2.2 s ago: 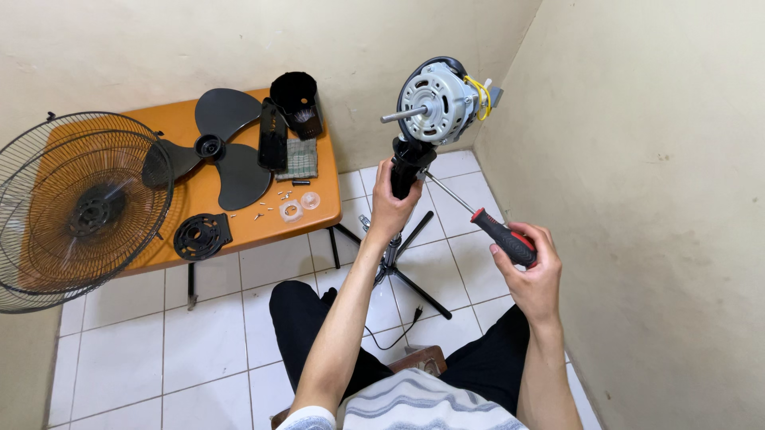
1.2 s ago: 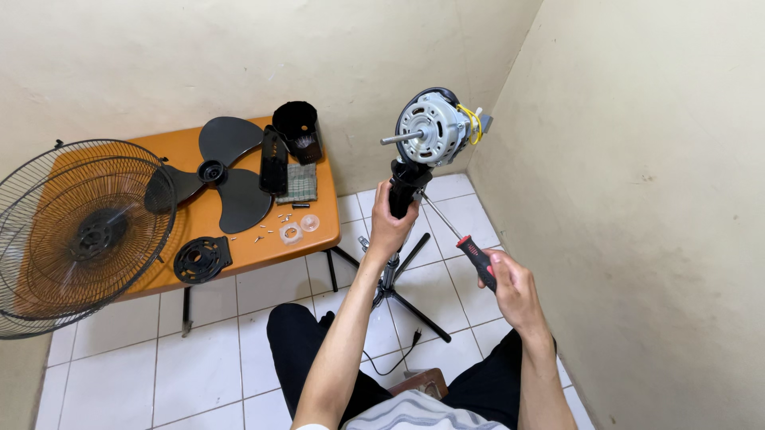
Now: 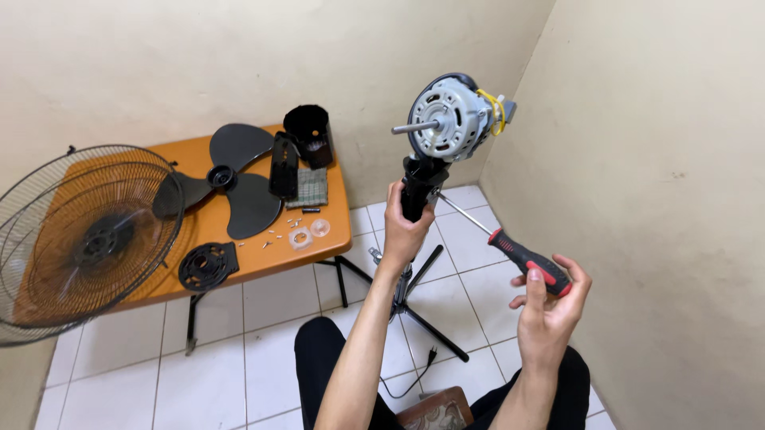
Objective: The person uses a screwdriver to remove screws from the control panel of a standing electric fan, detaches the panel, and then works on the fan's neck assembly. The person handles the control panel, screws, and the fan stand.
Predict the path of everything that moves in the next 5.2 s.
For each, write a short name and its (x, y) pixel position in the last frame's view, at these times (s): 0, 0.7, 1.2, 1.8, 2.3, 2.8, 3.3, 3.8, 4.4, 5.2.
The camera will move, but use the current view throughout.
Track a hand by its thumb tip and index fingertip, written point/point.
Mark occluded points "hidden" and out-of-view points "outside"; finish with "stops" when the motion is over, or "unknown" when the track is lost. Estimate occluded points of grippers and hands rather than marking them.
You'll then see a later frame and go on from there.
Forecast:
red and black screwdriver: (500, 240) (496, 249) (494, 251) stops
right hand: (535, 268)/(555, 257) (528, 279)/(557, 268) (534, 282)/(543, 275) (517, 290)/(543, 277) (538, 289)/(544, 277) (531, 290)/(538, 278) (531, 290)/(539, 276) (524, 290)/(547, 274) (531, 287)/(545, 271) (522, 293)/(542, 273)

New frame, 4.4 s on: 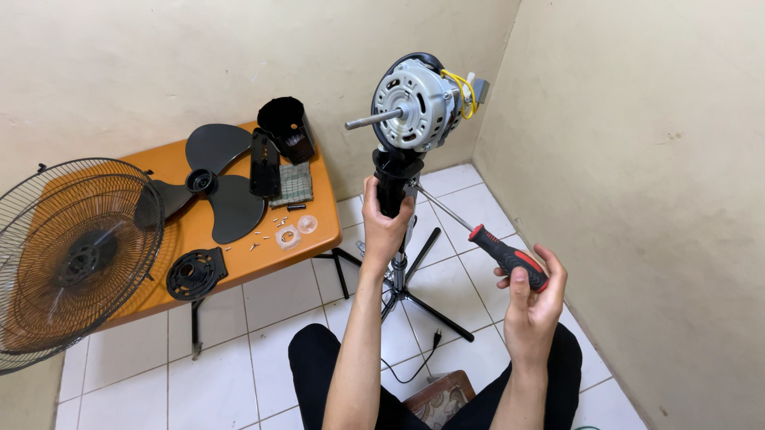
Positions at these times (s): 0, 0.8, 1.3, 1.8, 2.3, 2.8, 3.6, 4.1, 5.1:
right hand: (518, 266)/(534, 248) (509, 274)/(530, 251) (517, 269)/(529, 257) (514, 270)/(524, 254) (509, 270)/(529, 255) (516, 269)/(524, 252) (533, 268)/(536, 249) (513, 276)/(526, 255) (500, 275)/(523, 256)

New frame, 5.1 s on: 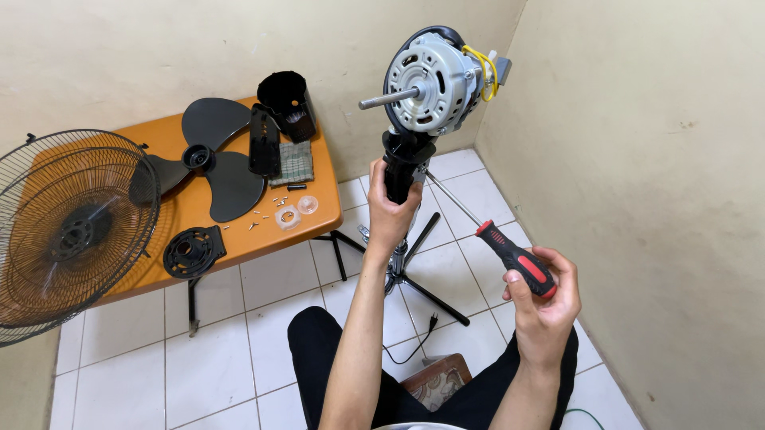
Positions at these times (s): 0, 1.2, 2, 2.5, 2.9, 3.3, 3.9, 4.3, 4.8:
red and black screwdriver: (489, 232) (487, 226) (493, 222) (492, 222) (490, 220) (495, 218) (482, 209) (484, 211) (484, 216)
left hand: (418, 185)/(403, 157) (419, 181)/(399, 151) (418, 181)/(398, 149) (417, 182)/(396, 149) (415, 180)/(393, 147) (415, 179)/(393, 144) (409, 168)/(390, 133) (408, 170)/(390, 135) (411, 173)/(394, 142)
right hand: (511, 270)/(534, 251) (525, 255)/(542, 244) (528, 257)/(548, 243) (534, 250)/(544, 241) (535, 248)/(541, 239) (537, 244)/(543, 236) (525, 240)/(532, 232) (532, 239)/(539, 229) (505, 249)/(538, 236)

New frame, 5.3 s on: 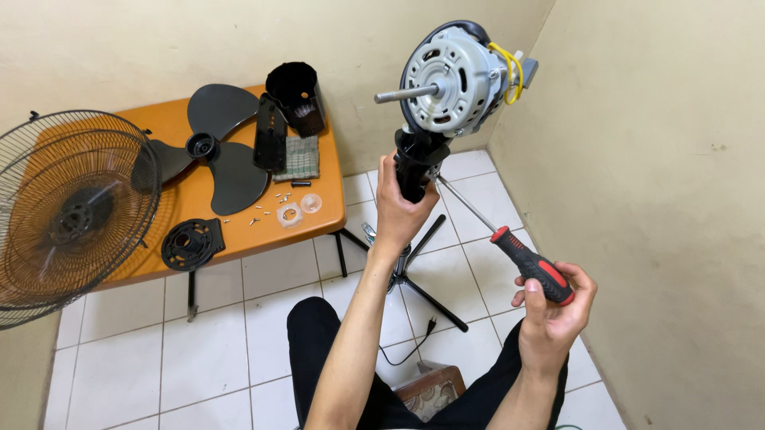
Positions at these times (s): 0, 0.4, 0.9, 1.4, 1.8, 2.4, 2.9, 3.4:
red and black screwdriver: (502, 236) (503, 242) (503, 245) (501, 246) (502, 244) (497, 243) (490, 243) (481, 263)
left hand: (429, 184)/(407, 147) (431, 184)/(407, 151) (436, 189)/(410, 156) (429, 191)/(409, 158) (430, 193)/(412, 166) (430, 193)/(411, 159) (426, 191)/(406, 158) (433, 199)/(412, 166)
right hand: (533, 277)/(560, 265) (536, 282)/(551, 263) (537, 283)/(552, 267) (538, 283)/(547, 268) (520, 289)/(548, 273) (542, 273)/(545, 262) (511, 279)/(525, 266) (500, 290)/(495, 269)

